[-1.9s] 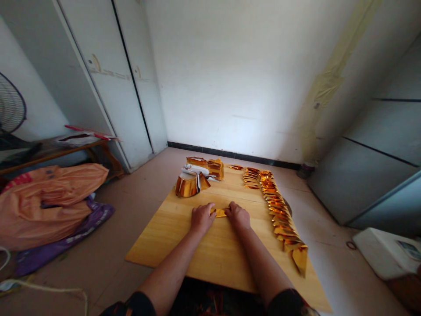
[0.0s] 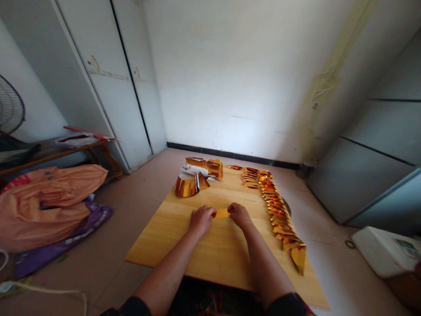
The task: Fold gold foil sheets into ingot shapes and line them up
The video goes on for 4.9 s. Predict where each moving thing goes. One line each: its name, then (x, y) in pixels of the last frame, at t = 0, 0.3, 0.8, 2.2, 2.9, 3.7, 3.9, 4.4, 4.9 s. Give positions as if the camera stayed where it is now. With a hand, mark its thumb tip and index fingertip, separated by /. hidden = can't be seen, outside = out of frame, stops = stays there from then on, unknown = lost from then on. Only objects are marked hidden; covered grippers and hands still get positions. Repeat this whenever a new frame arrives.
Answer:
left hand: (210, 216)/(215, 215) (208, 216)/(213, 207) (208, 216)/(214, 209) (211, 217)/(216, 215) (217, 223)/(225, 215) (218, 215)/(220, 218) (218, 213)/(219, 217) (218, 213)/(216, 214) (218, 213)/(216, 211)
right hand: (234, 213)/(228, 212) (233, 212)/(228, 205) (230, 213)/(228, 212) (232, 220)/(228, 220) (232, 221)/(229, 221) (236, 218)/(232, 219) (236, 216)/(233, 214) stops

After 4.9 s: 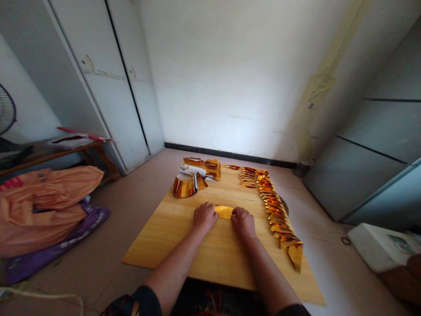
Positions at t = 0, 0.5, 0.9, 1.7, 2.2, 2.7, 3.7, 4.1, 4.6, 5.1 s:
gold foil sheet with white backing: (224, 212) (224, 212) (225, 211) (225, 212) (225, 211) (226, 216) (226, 214) (225, 214) (226, 215) (226, 221)
left hand: (216, 213)/(213, 211) (216, 213)/(219, 215) (219, 216)/(218, 214) (211, 214)/(218, 214) (213, 218)/(218, 217) (216, 219)/(217, 220) (215, 220)/(217, 205) (215, 220)/(217, 207) (212, 219)/(219, 219) (214, 223)/(219, 221)
right hand: (235, 215)/(233, 214) (234, 215)/(232, 216) (225, 216)/(231, 216) (237, 217)/(233, 215) (238, 217)/(234, 217) (238, 222)/(233, 223) (238, 224)/(238, 212) (238, 223)/(237, 210) (239, 225)/(233, 221) (240, 225)/(233, 224)

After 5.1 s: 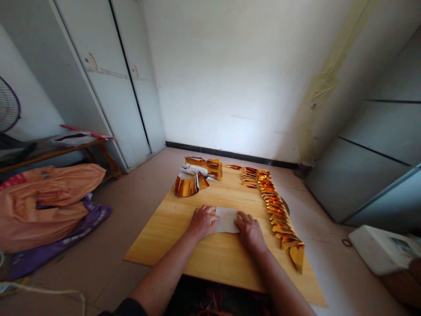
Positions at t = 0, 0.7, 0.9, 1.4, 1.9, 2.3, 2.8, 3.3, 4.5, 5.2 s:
left hand: (215, 222)/(220, 221) (222, 223)/(224, 228) (222, 223)/(224, 227) (220, 223)/(224, 227) (222, 222)/(229, 218) (222, 224)/(224, 225) (220, 228)/(226, 227) (225, 229)/(223, 230) (225, 229)/(223, 230) (226, 230)/(224, 226)
right hand: (241, 225)/(234, 224) (237, 221)/(234, 221) (236, 219)/(232, 204) (233, 216)/(230, 215) (231, 223)/(227, 220) (235, 228)/(231, 225) (234, 233)/(231, 229) (233, 229)/(231, 230) (233, 223)/(233, 226) (234, 223)/(233, 225)

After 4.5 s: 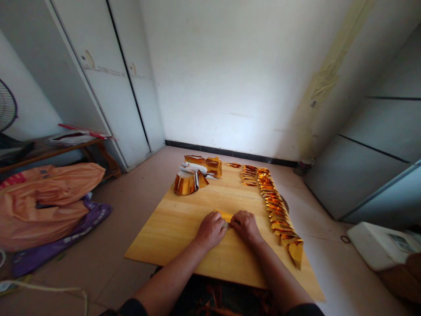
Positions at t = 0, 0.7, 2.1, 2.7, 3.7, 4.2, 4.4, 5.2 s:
left hand: (224, 227)/(223, 228) (226, 227)/(224, 223) (226, 227)/(229, 222) (228, 228)/(228, 228) (220, 219)/(222, 221) (219, 222)/(222, 225) (217, 227)/(223, 227) (221, 225)/(221, 227)
right hand: (233, 221)/(232, 224) (233, 221)/(233, 223) (233, 221)/(233, 223) (240, 223)/(232, 222) (228, 229)/(224, 230) (227, 231)/(224, 228) (226, 230)/(224, 229) (230, 225)/(224, 223)

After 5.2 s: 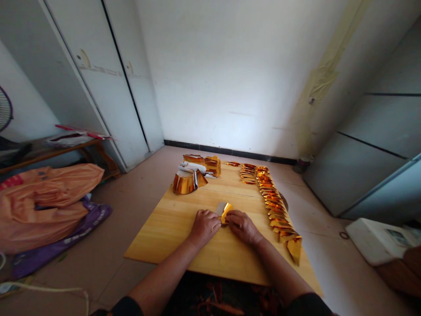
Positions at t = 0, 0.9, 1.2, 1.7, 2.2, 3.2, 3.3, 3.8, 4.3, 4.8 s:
left hand: (220, 223)/(221, 226) (213, 228)/(221, 228) (212, 228)/(221, 226) (213, 229)/(223, 222) (214, 228)/(222, 223) (221, 225)/(220, 226) (221, 222)/(220, 224) (214, 216)/(217, 219) (213, 220)/(215, 221) (216, 220)/(219, 219)
right hand: (229, 223)/(224, 221) (225, 219)/(226, 223) (225, 217)/(226, 220) (225, 216)/(225, 218) (225, 216)/(226, 218) (231, 215)/(227, 216) (230, 215)/(228, 217) (222, 227)/(222, 230) (223, 225)/(224, 229) (226, 220)/(225, 224)

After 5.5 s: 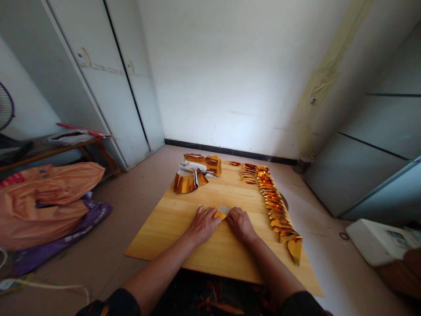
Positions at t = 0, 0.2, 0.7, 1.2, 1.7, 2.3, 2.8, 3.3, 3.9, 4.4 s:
right hand: (229, 216)/(229, 219) (228, 214)/(228, 217) (226, 214)/(228, 215) (229, 213)/(228, 215) (231, 214)/(227, 212) (218, 230)/(215, 228) (217, 227)/(217, 225) (218, 224)/(212, 224) (220, 220)/(218, 223) (220, 219)/(219, 221)

